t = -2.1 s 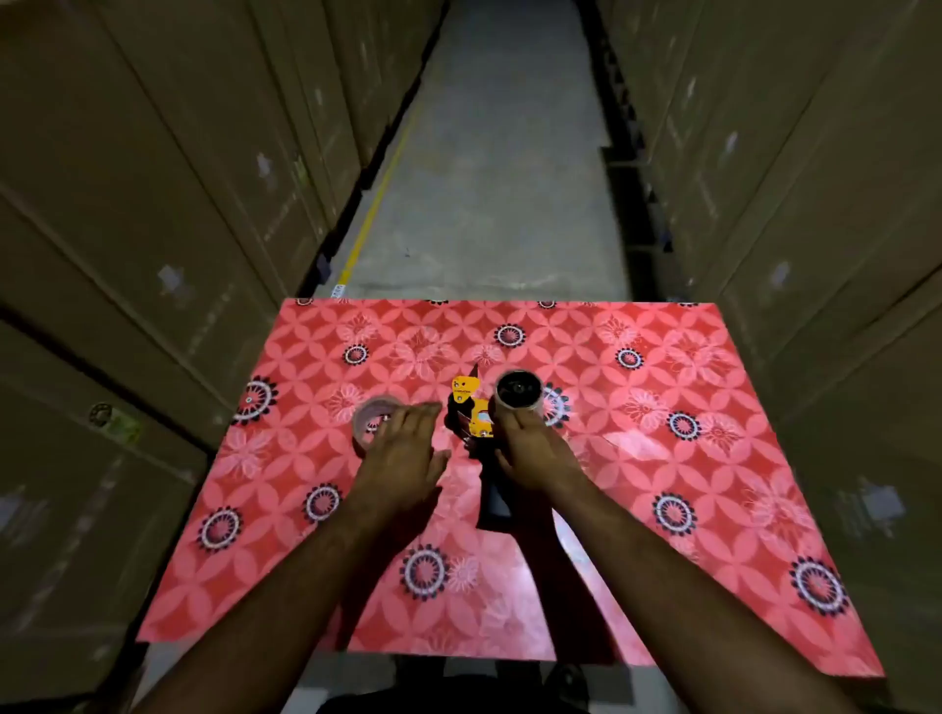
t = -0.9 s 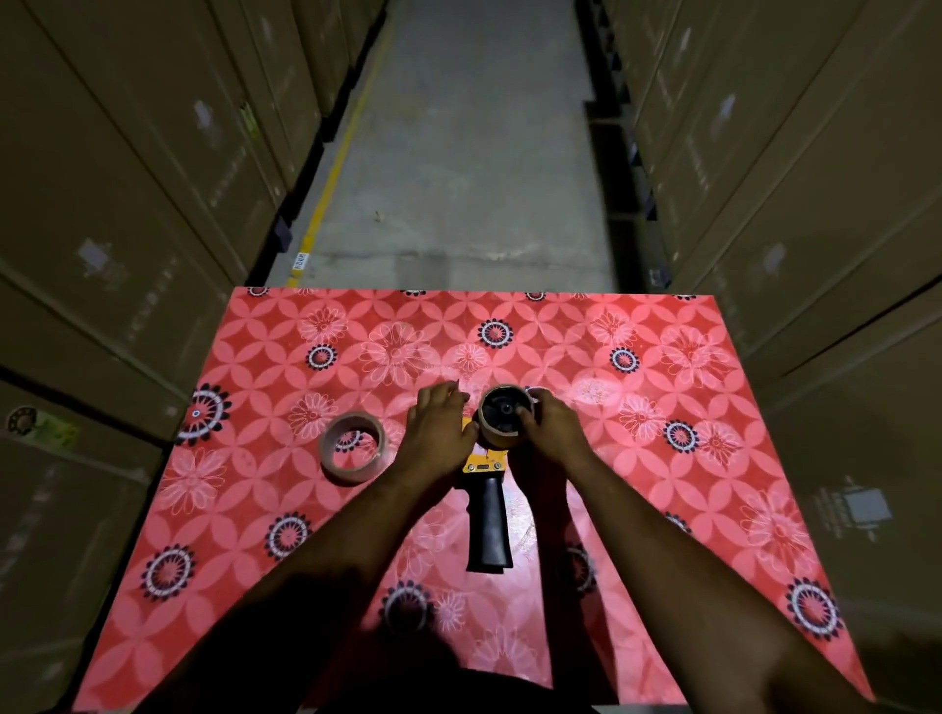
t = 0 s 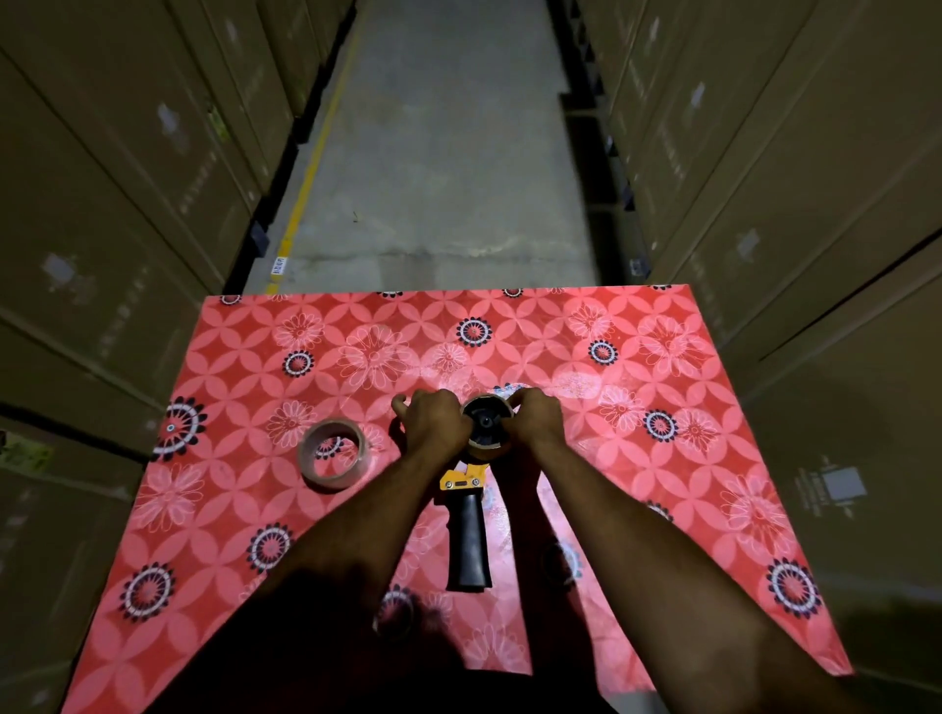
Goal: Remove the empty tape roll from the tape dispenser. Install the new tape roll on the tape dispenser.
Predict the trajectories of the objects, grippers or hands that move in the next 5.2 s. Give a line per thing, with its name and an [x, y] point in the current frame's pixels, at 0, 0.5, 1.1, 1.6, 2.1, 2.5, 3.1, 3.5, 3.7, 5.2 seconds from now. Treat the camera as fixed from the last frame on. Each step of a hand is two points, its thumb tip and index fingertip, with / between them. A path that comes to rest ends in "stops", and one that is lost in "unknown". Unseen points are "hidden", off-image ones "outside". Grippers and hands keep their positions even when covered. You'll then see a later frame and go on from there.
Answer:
yellow and black tape dispenser: [464, 474] [462, 476] [460, 475] [460, 477] [461, 478] [462, 478] [461, 477] [463, 478] [462, 477] [458, 530]
empty tape roll: [487, 424] [486, 423] [488, 422] [487, 420] [488, 420] [489, 416] [487, 415] [488, 416] [497, 415] [639, 418]
left hand: [461, 416]/[456, 421] [469, 440]/[464, 400] [468, 448]/[467, 402] [459, 445]/[470, 398] [472, 452]/[473, 404] [468, 454]/[461, 413] [460, 451]/[465, 396] [480, 455]/[473, 395] [470, 445]/[474, 396] [344, 497]/[359, 455]
right hand: [504, 420]/[508, 406] [502, 459]/[504, 415] [492, 458]/[501, 405] [483, 462]/[502, 411] [469, 462]/[506, 411] [481, 449]/[495, 389] [487, 455]/[505, 401] [471, 459]/[507, 407] [496, 453]/[508, 397] [398, 483]/[401, 452]

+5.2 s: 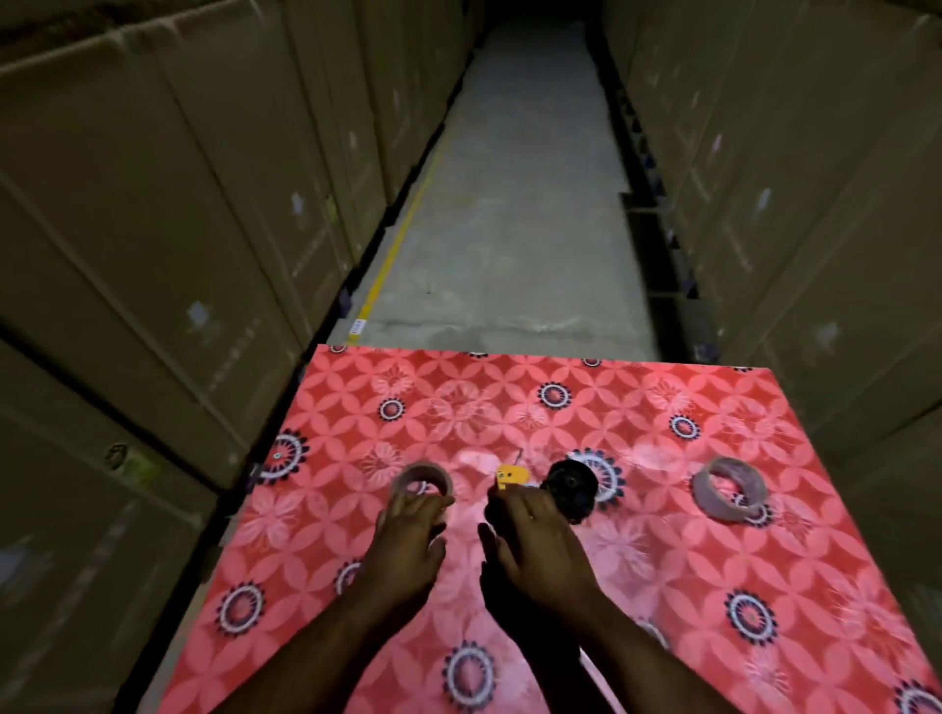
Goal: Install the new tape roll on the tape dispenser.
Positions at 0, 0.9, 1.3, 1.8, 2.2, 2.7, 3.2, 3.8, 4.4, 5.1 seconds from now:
full clear tape roll: [421, 487] [505, 501] [531, 502] [548, 516] [543, 515] [542, 527] [538, 527] [543, 531] [535, 538] [584, 506]
left hand: [436, 537]/[452, 498] [511, 533]/[501, 498] [536, 505]/[525, 490] [544, 525]/[536, 479] [538, 519]/[536, 500] [533, 505]/[531, 506] [513, 501]/[520, 502] [529, 513]/[537, 501] [482, 484]/[492, 495] [475, 484]/[484, 477]
right hand: [494, 527]/[496, 498] [517, 490]/[519, 474] [538, 506]/[526, 493] [555, 508]/[544, 516] [547, 506]/[538, 515] [546, 510]/[541, 525] [544, 518]/[529, 512] [546, 515]/[537, 528] [539, 527]/[534, 546] [563, 535]/[600, 459]

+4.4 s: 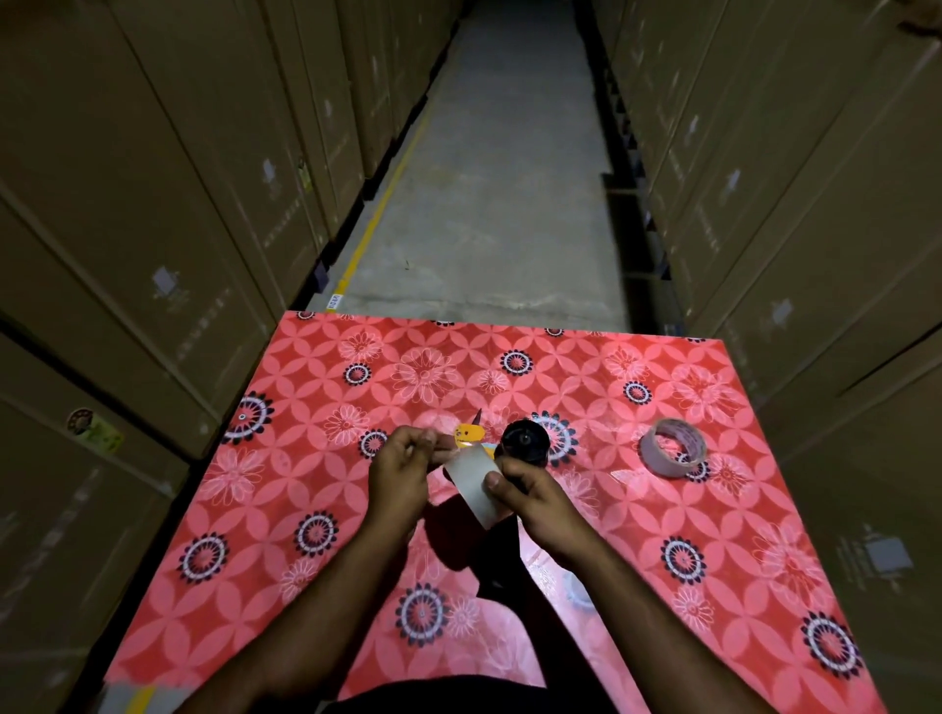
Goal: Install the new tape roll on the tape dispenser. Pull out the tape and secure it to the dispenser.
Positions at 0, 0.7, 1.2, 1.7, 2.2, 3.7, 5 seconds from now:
yellow and black tape dispenser: [497, 527] [497, 527] [505, 477] [503, 474] [505, 476] [505, 492] [494, 487]
full clear tape roll: [480, 484] [529, 457] [516, 430] [521, 430] [528, 433] [522, 444] [525, 449]
left hand: [432, 436]/[442, 446] [428, 438]/[437, 431] [514, 485]/[504, 392] [519, 465]/[515, 397] [527, 466]/[526, 401] [518, 465]/[516, 415] [459, 472]/[447, 471]
right hand: [482, 473]/[475, 488] [506, 482]/[546, 415] [499, 463]/[530, 386] [516, 460]/[526, 390] [521, 464]/[532, 399] [513, 467]/[532, 419] [493, 519]/[510, 477]

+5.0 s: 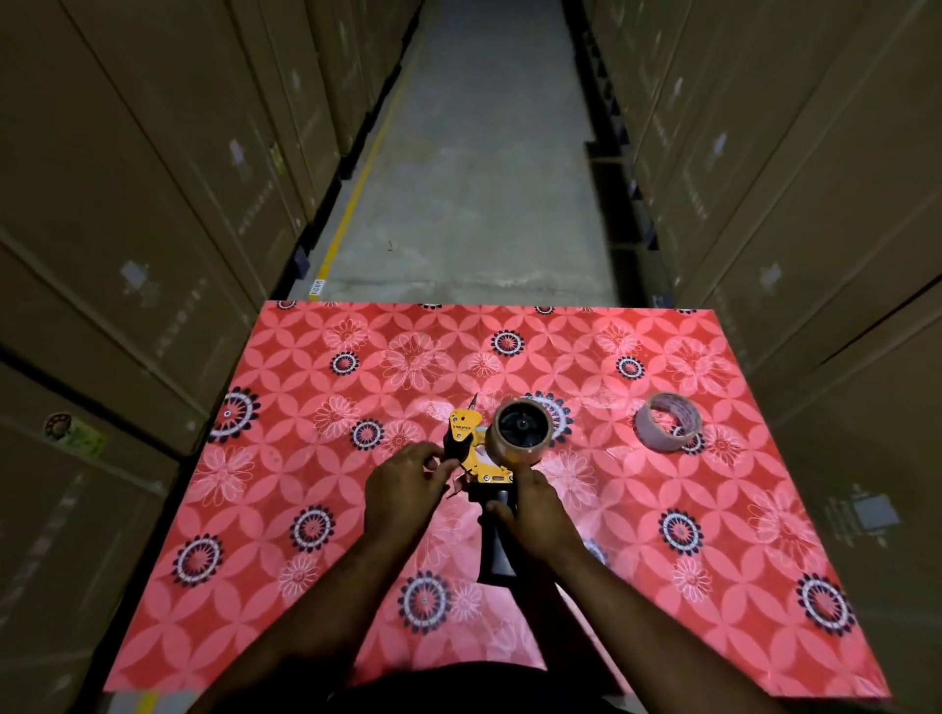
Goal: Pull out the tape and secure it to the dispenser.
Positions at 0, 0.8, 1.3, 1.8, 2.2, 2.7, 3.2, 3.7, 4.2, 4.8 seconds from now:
yellow and black tape dispenser: [490, 471] [493, 470] [492, 472] [489, 482] [494, 485] [513, 471] [513, 478] [506, 483] [510, 478] [514, 476]
left hand: [454, 459]/[441, 459] [488, 440]/[479, 430] [478, 445]/[465, 438] [473, 460]/[457, 449] [474, 477]/[495, 461] [450, 491]/[444, 503] [438, 486]/[429, 489] [429, 485]/[421, 491] [420, 485]/[411, 491] [398, 494]/[394, 492]
right hand: [491, 503]/[505, 461] [491, 500]/[507, 457] [495, 500]/[508, 460] [484, 521]/[507, 478] [498, 512]/[514, 496] [522, 494]/[540, 484] [522, 501]/[542, 485] [527, 509]/[518, 454] [505, 503]/[510, 450] [507, 486]/[519, 449]

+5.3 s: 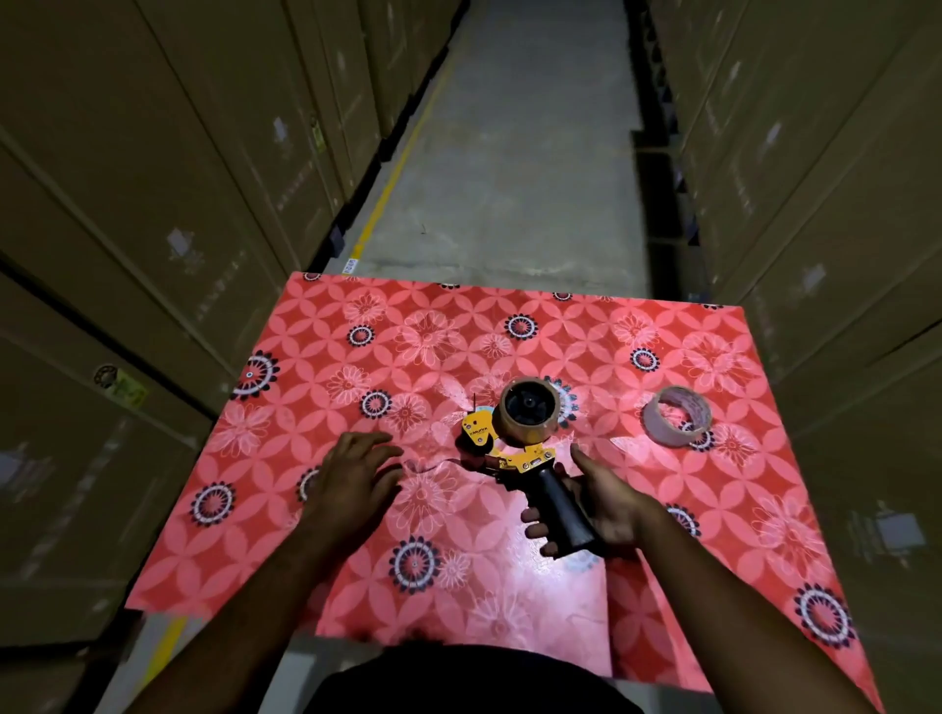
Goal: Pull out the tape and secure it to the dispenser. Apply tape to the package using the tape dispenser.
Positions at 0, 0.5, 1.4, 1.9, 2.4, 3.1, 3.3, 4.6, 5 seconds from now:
yellow and black tape dispenser: [523, 458] [518, 455] [488, 433] [435, 401] [439, 415] [401, 428] [399, 428] [396, 436] [426, 442]
full clear tape roll: [527, 409] [528, 410] [498, 364] [437, 313] [435, 335] [393, 384] [392, 381] [379, 396] [409, 398]
left hand: [396, 465]/[400, 453] [394, 509]/[393, 491] [395, 449]/[393, 457] [360, 405]/[420, 437] [350, 430]/[358, 426] [293, 424]/[276, 408] [289, 423]/[275, 405] [356, 452]/[340, 407] [357, 458]/[343, 410]
right hand: [568, 446]/[523, 503] [530, 440]/[487, 504] [504, 419]/[511, 474] [444, 380]/[459, 440] [446, 396]/[471, 446] [407, 426]/[416, 444] [403, 420]/[435, 443] [401, 432]/[416, 463] [440, 429]/[468, 461]

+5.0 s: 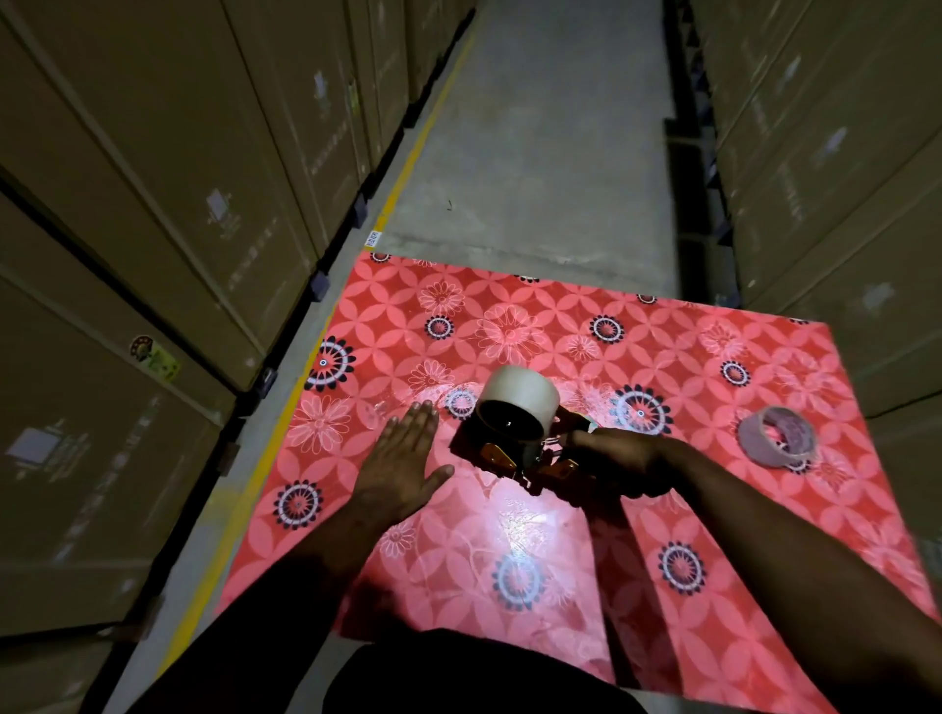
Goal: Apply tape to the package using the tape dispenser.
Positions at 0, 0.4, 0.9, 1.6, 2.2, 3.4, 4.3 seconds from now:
yellow and black tape dispenser: [536, 453] [586, 466] [629, 476] [664, 489] [646, 458] [728, 472] [575, 440]
full clear tape roll: [517, 405] [567, 418] [605, 430] [621, 464] [603, 439] [733, 400] [596, 399]
left hand: [450, 463]/[429, 409] [455, 464]/[438, 413] [508, 489]/[483, 433] [556, 512]/[540, 453] [556, 512]/[539, 454] [555, 512]/[538, 452] [507, 506]/[506, 455]
right hand: [555, 442]/[581, 476] [611, 455]/[631, 479] [651, 464]/[698, 498] [673, 482]/[727, 517] [650, 447]/[705, 473] [758, 452]/[740, 510] [596, 461]/[574, 480]

